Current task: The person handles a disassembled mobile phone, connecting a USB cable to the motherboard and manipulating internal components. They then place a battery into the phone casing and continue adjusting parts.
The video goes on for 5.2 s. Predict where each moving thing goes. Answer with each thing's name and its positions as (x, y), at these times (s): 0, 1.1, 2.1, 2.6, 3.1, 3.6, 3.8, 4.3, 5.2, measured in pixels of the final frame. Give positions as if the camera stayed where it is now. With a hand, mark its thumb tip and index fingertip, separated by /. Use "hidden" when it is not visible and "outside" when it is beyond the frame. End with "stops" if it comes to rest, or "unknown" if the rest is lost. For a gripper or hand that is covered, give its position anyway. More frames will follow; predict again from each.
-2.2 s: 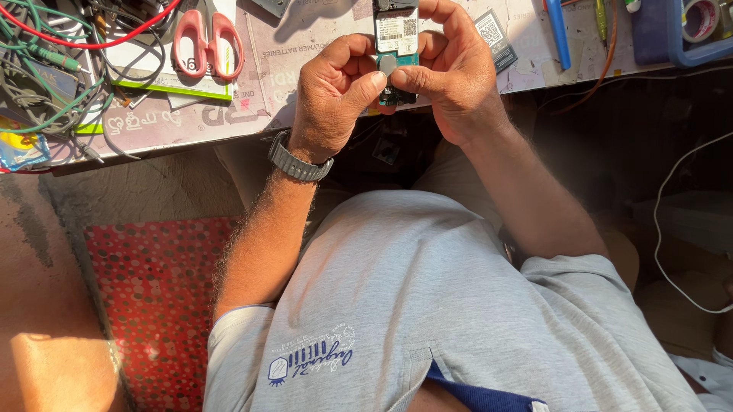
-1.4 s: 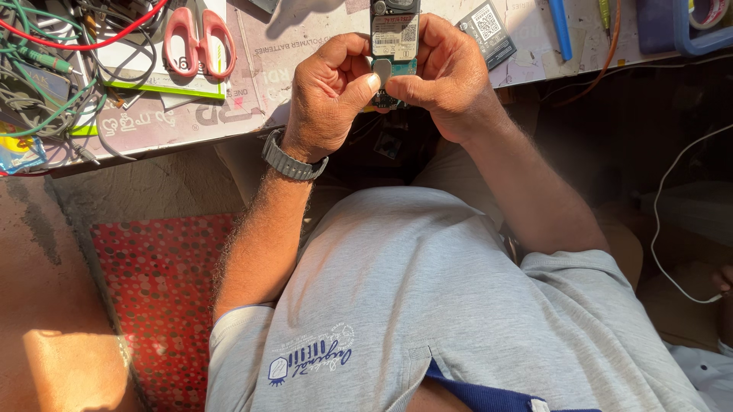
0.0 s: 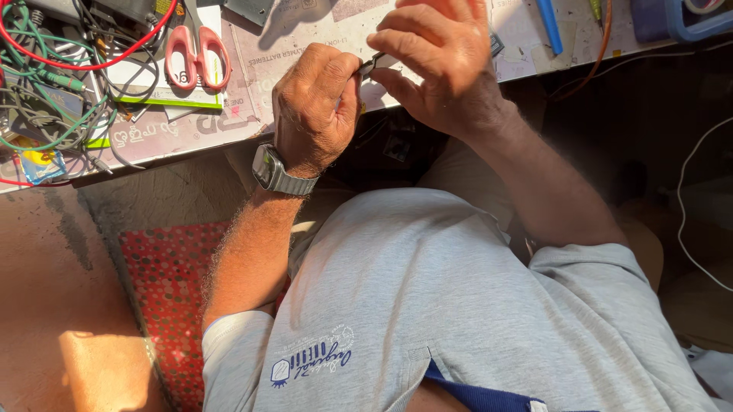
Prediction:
left hand: (351, 72)/(354, 61) (357, 77)/(358, 67) (362, 60)/(357, 44) (364, 64)/(365, 50) (354, 53)/(349, 36) (348, 63)/(341, 48) (343, 67)/(330, 49) (356, 82)/(353, 71) (364, 64)/(365, 66)
right hand: (381, 74)/(387, 47) (368, 74)/(376, 71) (369, 61)/(382, 53) (376, 63)/(383, 55) (370, 72)/(377, 47) (362, 77)/(373, 57) (368, 91)/(367, 51) (403, 85)/(390, 43) (374, 77)/(373, 26)

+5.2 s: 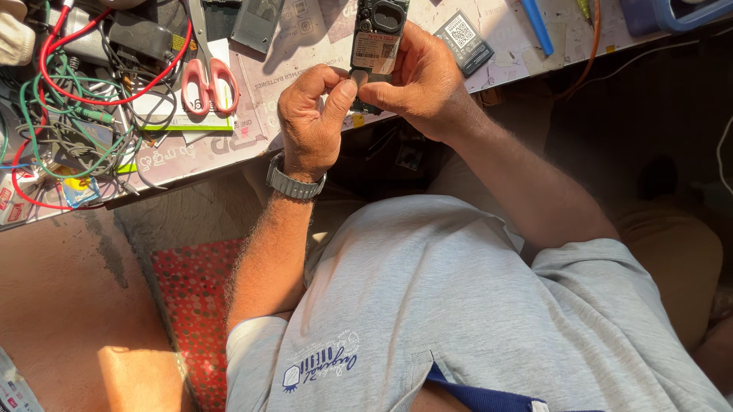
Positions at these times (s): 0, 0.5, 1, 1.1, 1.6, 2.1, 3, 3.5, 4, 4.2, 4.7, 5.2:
left hand: (354, 82)/(355, 83) (356, 81)/(346, 92) (357, 90)/(345, 100) (356, 89)/(344, 100) (349, 87)/(340, 101) (348, 89)/(338, 103) (345, 88)/(332, 105) (331, 73)/(336, 85) (336, 75)/(336, 86) (334, 74)/(332, 91) (318, 63)/(325, 87) (324, 51)/(315, 44)
right hand: (363, 93)/(360, 46) (366, 94)/(359, 46) (367, 95)/(355, 32) (366, 95)/(352, 32) (361, 93)/(348, 29) (356, 94)/(347, 32) (354, 86)/(340, 58) (354, 99)/(339, 61) (358, 67)/(348, 74) (353, 52)/(353, 71) (336, 114)/(339, 25) (413, 28)/(379, 18)

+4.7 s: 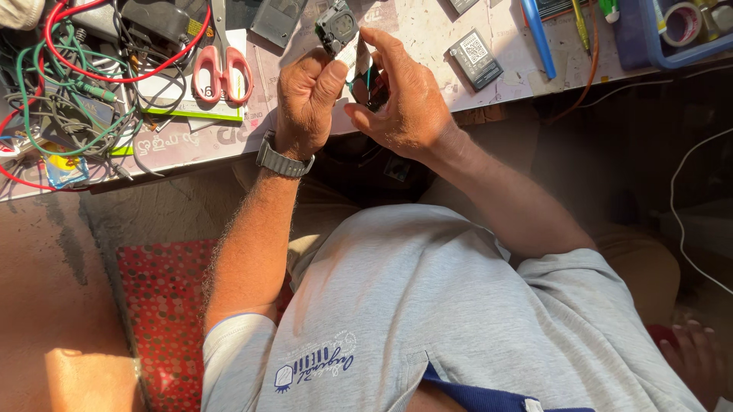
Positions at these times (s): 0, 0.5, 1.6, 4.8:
left hand: (342, 63)/(342, 87) (351, 51)/(339, 43) (388, 47)/(371, 15) unknown
right hand: (351, 114)/(365, 27) (436, 39)/(403, 26) (421, 45)/(384, 58) (487, 53)/(450, 45)

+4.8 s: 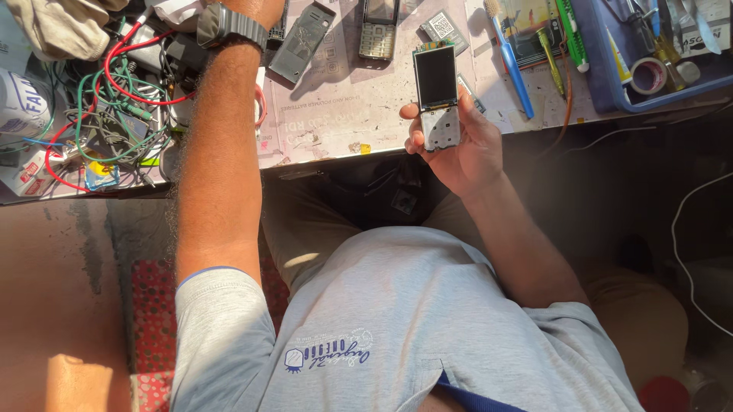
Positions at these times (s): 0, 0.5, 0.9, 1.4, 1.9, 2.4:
black phone housing frame: hidden hidden hidden (301, 59) (329, 63) (340, 78)
right hand: (470, 97)/(439, 90) (438, 99)/(413, 89) (412, 109)/(409, 90) (427, 102)/(379, 92) (439, 83)/(375, 82) (443, 68)/(384, 72)

